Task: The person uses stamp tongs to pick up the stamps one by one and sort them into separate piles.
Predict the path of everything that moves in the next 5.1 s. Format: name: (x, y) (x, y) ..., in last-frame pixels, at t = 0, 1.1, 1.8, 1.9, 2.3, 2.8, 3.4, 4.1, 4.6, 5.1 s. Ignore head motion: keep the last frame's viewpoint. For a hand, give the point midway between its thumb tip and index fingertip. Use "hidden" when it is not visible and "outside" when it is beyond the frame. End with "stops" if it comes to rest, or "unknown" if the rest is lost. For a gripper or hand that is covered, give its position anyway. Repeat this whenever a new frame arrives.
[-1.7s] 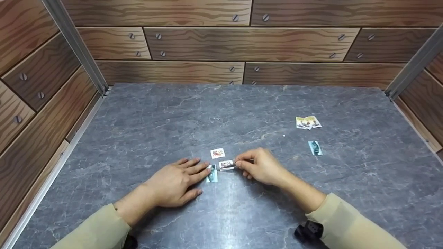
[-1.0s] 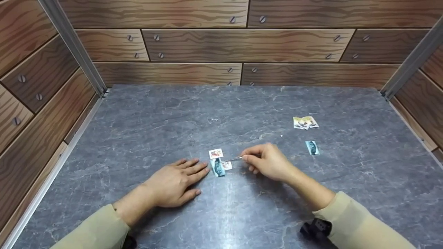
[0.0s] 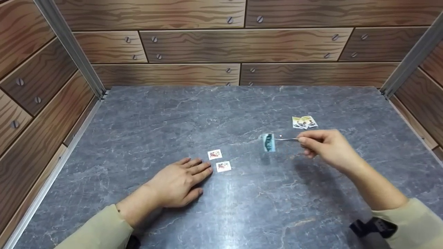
metal stamp tongs: (291, 139) (335, 138) (340, 142) (340, 143) (342, 145) (341, 146) (341, 142) (295, 135) (260, 148) (251, 157)
teal postage stamp: (269, 142) (312, 138) (318, 143) (319, 144) (318, 147) stops
right hand: (302, 143) (344, 142) (349, 147) (349, 148) (350, 149) (351, 148) (352, 145) (309, 140) (274, 150) (263, 158)

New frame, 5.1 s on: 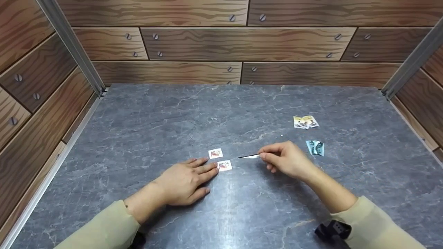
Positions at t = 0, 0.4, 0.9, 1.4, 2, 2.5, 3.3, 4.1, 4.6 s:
metal stamp tongs: (252, 156) (249, 159) (246, 161) (246, 161) (244, 162) (251, 159) (265, 148) (276, 137) (272, 121)
white stamp with red picture: (224, 165) (224, 165) (224, 165) (224, 165) (224, 165) (231, 161) (244, 148) (256, 136) (252, 119)
right hand: (264, 158) (261, 160) (258, 163) (258, 162) (255, 163) (263, 160) (277, 151) (288, 140) (283, 125)

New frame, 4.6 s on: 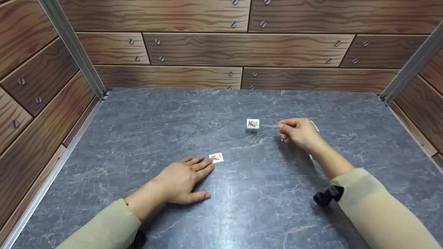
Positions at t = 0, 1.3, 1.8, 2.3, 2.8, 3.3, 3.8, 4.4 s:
metal stamp tongs: (272, 126) (261, 123) (274, 119) (277, 124) (260, 135) (243, 147) (235, 153) (236, 153)
white stamp with red picture: (253, 124) (243, 122) stops
right hand: (283, 130) (272, 125) (283, 122) (289, 127) (273, 139) (256, 150) (248, 156) (249, 155)

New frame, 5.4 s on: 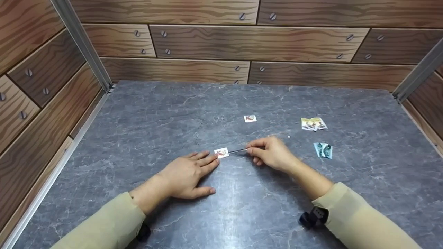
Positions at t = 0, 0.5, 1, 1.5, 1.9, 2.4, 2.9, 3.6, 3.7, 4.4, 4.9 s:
metal stamp tongs: (240, 150) (240, 150) (239, 150) (248, 142) (256, 130) (268, 118) (271, 116) (272, 120) (272, 120) (280, 120) (284, 120)
white stamp with red picture: (221, 153) (221, 152) (221, 152) (229, 143) (237, 129) (250, 116) (254, 113) (256, 117) stops
right hand: (252, 153) (252, 153) (252, 152) (260, 145) (268, 134) (280, 122) (283, 120) (282, 124) (283, 124) (291, 123) (295, 125)

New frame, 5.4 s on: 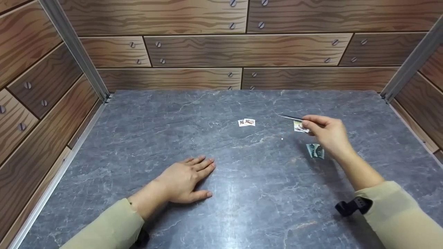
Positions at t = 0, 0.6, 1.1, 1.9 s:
metal stamp tongs: (294, 118) (334, 120) (338, 127) hidden
right hand: (306, 124) (343, 126) (348, 132) unknown

